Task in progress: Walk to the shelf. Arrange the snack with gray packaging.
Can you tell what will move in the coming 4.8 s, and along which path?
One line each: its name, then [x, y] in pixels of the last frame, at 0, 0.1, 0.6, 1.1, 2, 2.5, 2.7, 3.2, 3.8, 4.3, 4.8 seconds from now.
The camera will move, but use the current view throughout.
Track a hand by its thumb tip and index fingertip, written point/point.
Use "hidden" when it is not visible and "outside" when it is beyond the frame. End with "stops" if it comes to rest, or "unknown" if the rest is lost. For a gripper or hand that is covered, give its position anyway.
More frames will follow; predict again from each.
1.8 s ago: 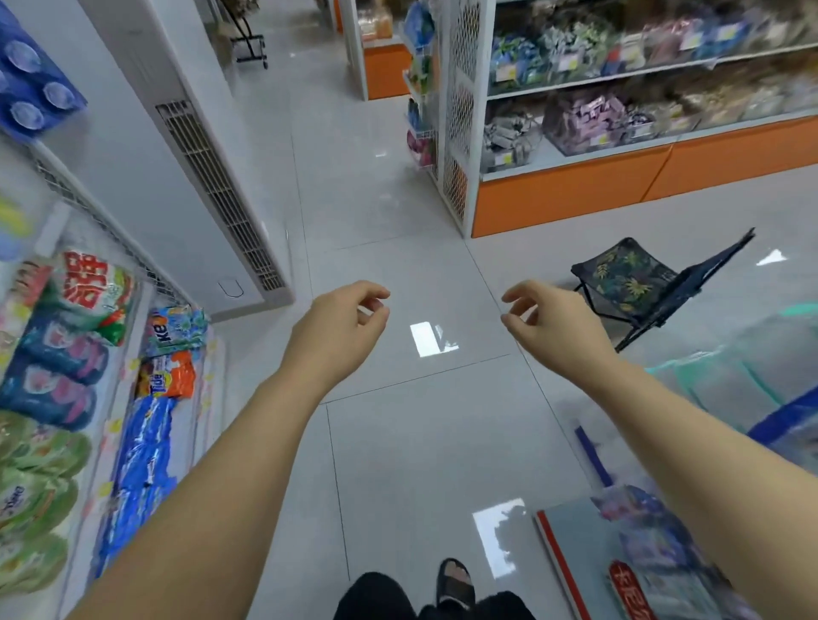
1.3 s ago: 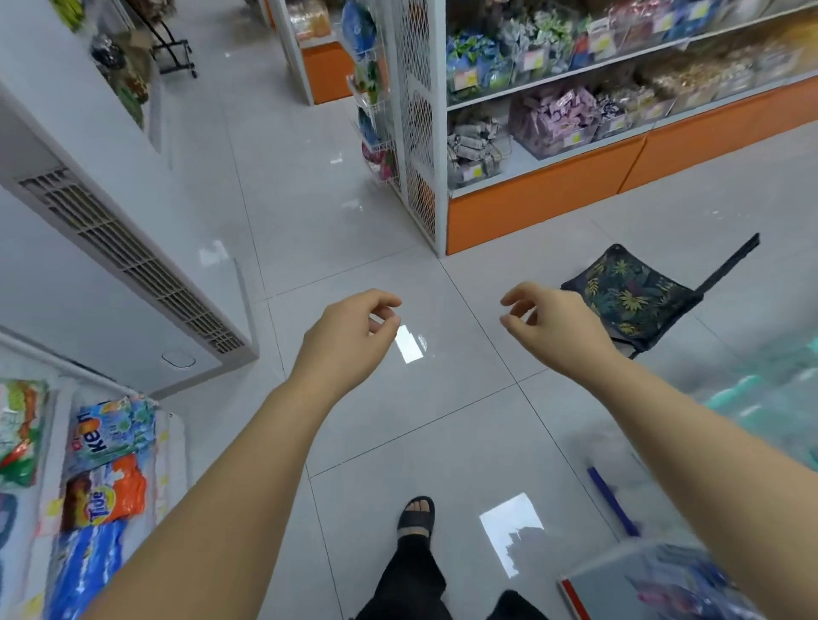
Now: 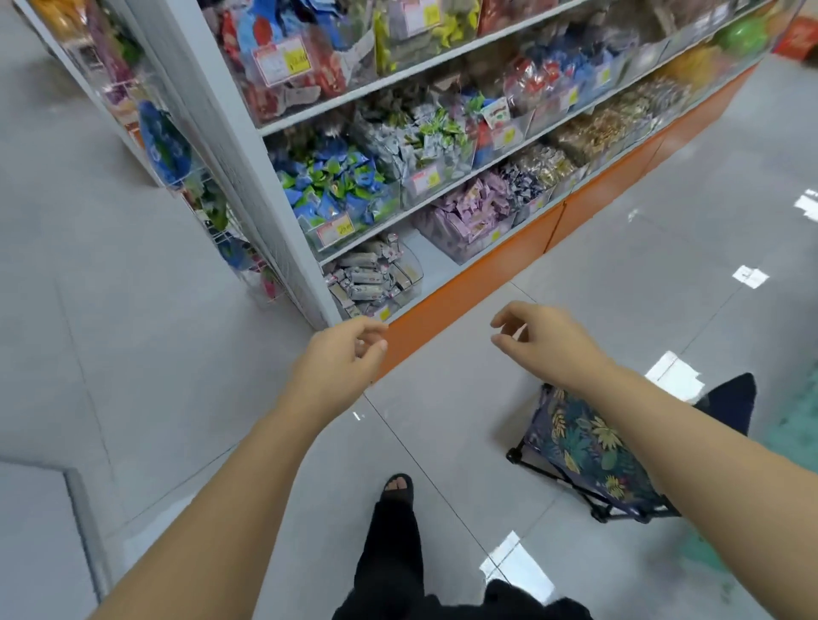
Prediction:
left hand: [383, 337]/[390, 327] [376, 297]/[384, 289] [404, 190]/[410, 187] [422, 161]/[422, 157] [403, 257]/[401, 252] [399, 285]/[399, 280] [400, 282]/[399, 276] [405, 284]/[403, 278] [432, 300]/[428, 291] [373, 300]/[368, 290] [367, 292]/[361, 279]
right hand: [493, 332]/[491, 326] [479, 302]/[478, 299] [475, 195]/[475, 195] [470, 155]/[467, 160] [432, 239]/[431, 241] [414, 261]/[410, 262] [414, 262]/[407, 262] [416, 267]/[410, 265] [457, 274]/[445, 274] [403, 278]/[396, 275] [386, 275]/[375, 263]

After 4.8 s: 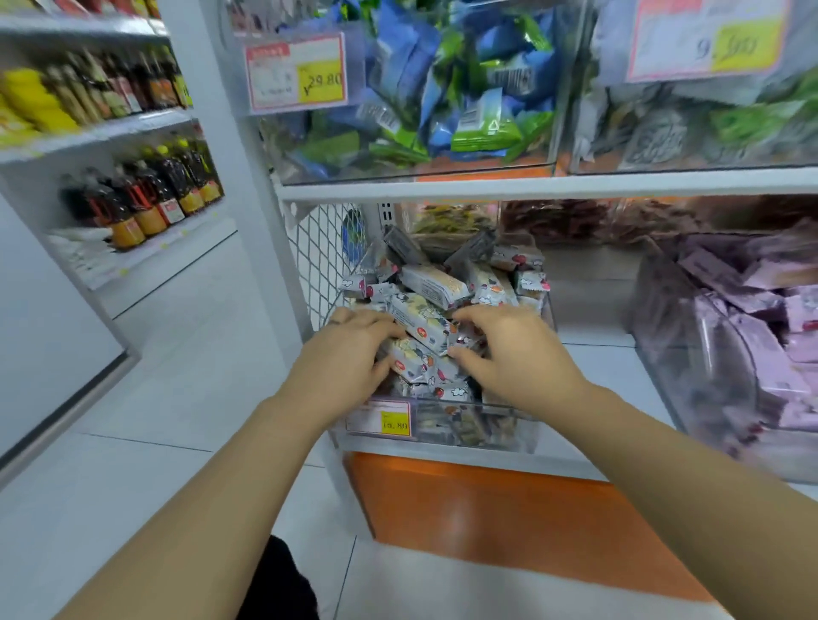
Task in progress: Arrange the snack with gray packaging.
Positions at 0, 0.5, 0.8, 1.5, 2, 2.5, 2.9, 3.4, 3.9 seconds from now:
gray cartoon snack packet: [406, 358] [416, 352] [437, 345] [483, 365] [500, 369] [501, 368] [490, 356] stops
gray cartoon snack packet: [422, 322] [474, 326] [533, 346] [522, 372] [534, 380] [533, 368] [516, 362] stops
left hand: [391, 350]/[404, 319] [389, 377]/[393, 335] [408, 357]/[415, 316] [501, 364]/[515, 319] [513, 394]/[512, 332] [504, 396]/[513, 340] [329, 389]/[345, 367] [305, 375]/[323, 352] [315, 373]/[329, 349]
right hand: [446, 338]/[446, 301] [492, 338]/[485, 301] [537, 362]/[537, 346] [515, 404]/[515, 355] [532, 409]/[531, 364] [532, 406]/[535, 379] [398, 402]/[390, 373] [326, 346]/[346, 307] [349, 348]/[345, 342]

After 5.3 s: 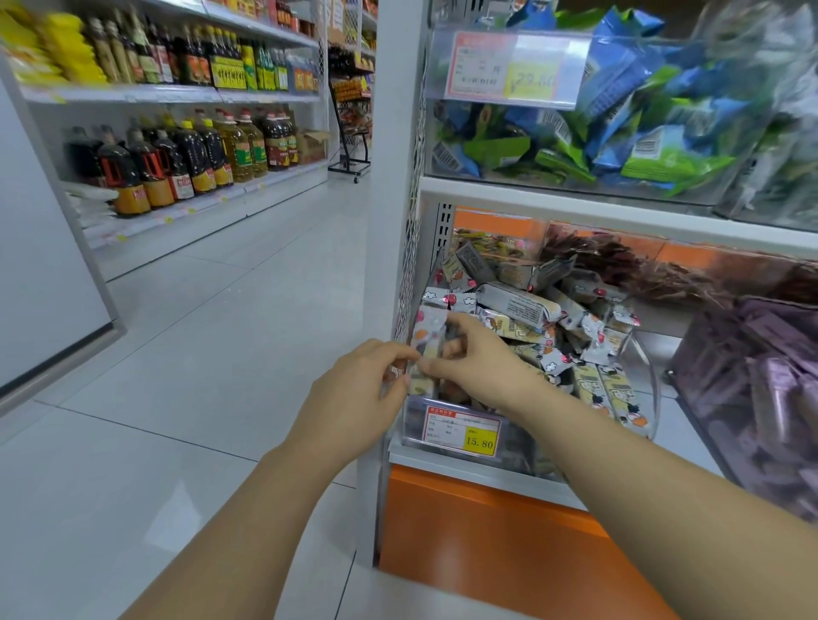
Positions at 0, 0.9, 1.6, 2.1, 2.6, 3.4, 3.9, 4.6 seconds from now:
gray cartoon snack packet: [428, 337] [425, 376] [420, 373] [426, 362] [444, 349] [415, 341] [427, 356] [421, 353]
left hand: [406, 370]/[422, 350] [402, 369]/[422, 348] [402, 372]/[420, 349] [404, 376]/[421, 351] [410, 330]/[428, 326] [424, 344]/[405, 296] [429, 368]/[431, 313] [415, 358]/[426, 324]
right hand: [417, 362]/[430, 316] [573, 294]/[587, 266] [415, 373]/[408, 357] [416, 371]/[416, 341] [462, 389]/[436, 356] [506, 399]/[460, 373] [526, 396]/[493, 387] [463, 387]/[449, 362]

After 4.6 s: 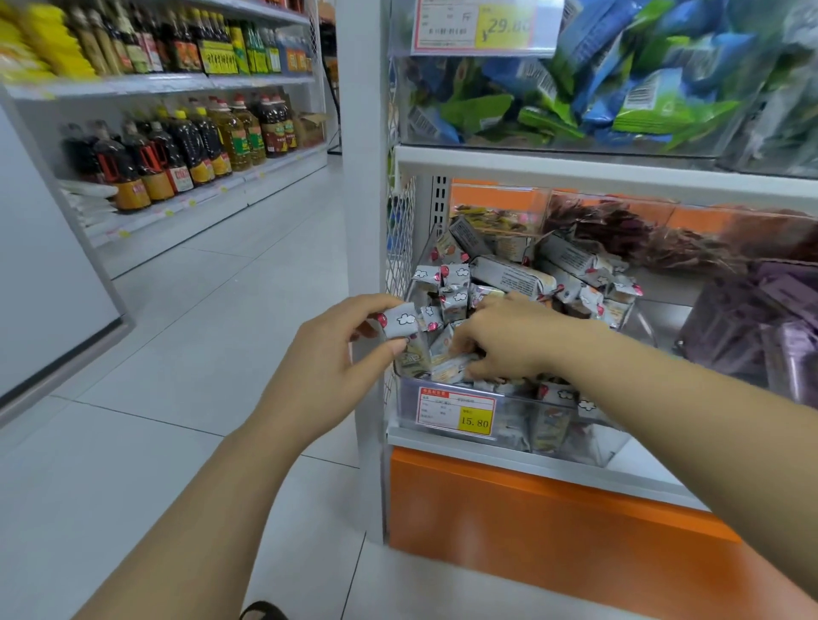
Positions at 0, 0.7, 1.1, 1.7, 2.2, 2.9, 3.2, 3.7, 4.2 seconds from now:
gray cartoon snack packet: [404, 332] [396, 328] [407, 342] [408, 339] [416, 347] [419, 364] [414, 362] hidden hidden
gray cartoon snack packet: [450, 358] [455, 326] [464, 327] [451, 328] [447, 312] [431, 333] [427, 336] [436, 327] [445, 301]
left hand: [402, 338]/[410, 303] [396, 324]/[401, 283] [407, 350]/[421, 313] [406, 345]/[416, 308] [413, 354]/[416, 317] [402, 357]/[405, 342] [393, 350]/[402, 338] [393, 335]/[405, 319] [399, 332]/[413, 312]
right hand: [457, 367]/[444, 342] [457, 309]/[458, 305] [474, 290]/[471, 295] [465, 348]/[443, 314] [429, 318]/[438, 315] [444, 334]/[429, 322] [432, 344]/[417, 328] [449, 287]/[453, 301] [481, 247]/[482, 258]

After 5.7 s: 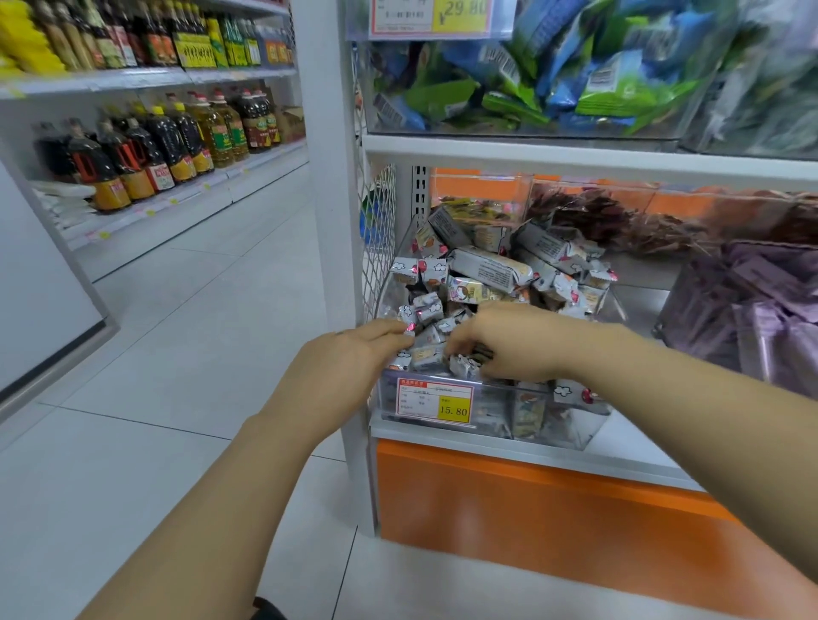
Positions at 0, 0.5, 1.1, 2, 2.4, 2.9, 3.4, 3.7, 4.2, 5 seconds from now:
gray snack packet with red logo: [465, 363] [538, 275] [611, 233] [575, 232] [583, 240] stops
gray cartoon snack packet: hidden [478, 361] [478, 361] [478, 361] [475, 362] [490, 300] [519, 305] [572, 317] [603, 320] [595, 330]
gray cartoon snack packet: hidden hidden hidden hidden hidden [443, 372] [443, 372] [443, 372] [443, 372] [459, 361]
left hand: [374, 364]/[413, 333] [391, 357]/[406, 340] [406, 334]/[420, 314] [401, 341]/[416, 320] [402, 342]/[416, 322] [403, 338]/[415, 319] [505, 301]/[520, 269] [518, 317]/[540, 294] [453, 379]/[466, 366] [495, 346]/[498, 338]
right hand: [479, 360]/[440, 344] [547, 255]/[559, 207] [639, 231]/[665, 201] [582, 243]/[594, 223] [488, 338]/[477, 314] [502, 309]/[498, 271] [527, 339]/[547, 302] [573, 325]/[588, 287] [589, 327]/[621, 277] [587, 346]/[600, 287]

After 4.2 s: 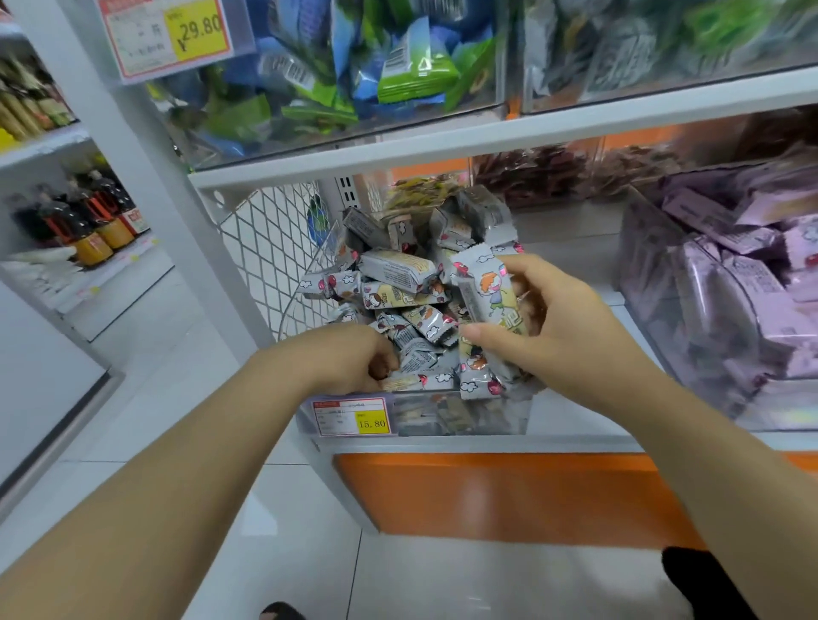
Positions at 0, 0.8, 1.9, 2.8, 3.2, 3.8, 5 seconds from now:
gray cartoon snack packet: [492, 307] [494, 316] [485, 345] [571, 334] stops
gray cartoon snack packet: [417, 380] [408, 357] [441, 309] [518, 328] [515, 330] stops
gray cartoon snack packet: hidden hidden hidden [425, 380] [420, 382] [412, 360] [429, 367]
left hand: [379, 387]/[397, 368] [400, 351]/[407, 339] [465, 299]/[428, 265] [441, 439]/[407, 391] [415, 421]/[415, 372] [443, 335]/[425, 350] [441, 378]/[444, 345]
right hand: [461, 323]/[484, 263] [467, 342]/[482, 272] [438, 389]/[444, 325] [506, 348]/[508, 309] stops

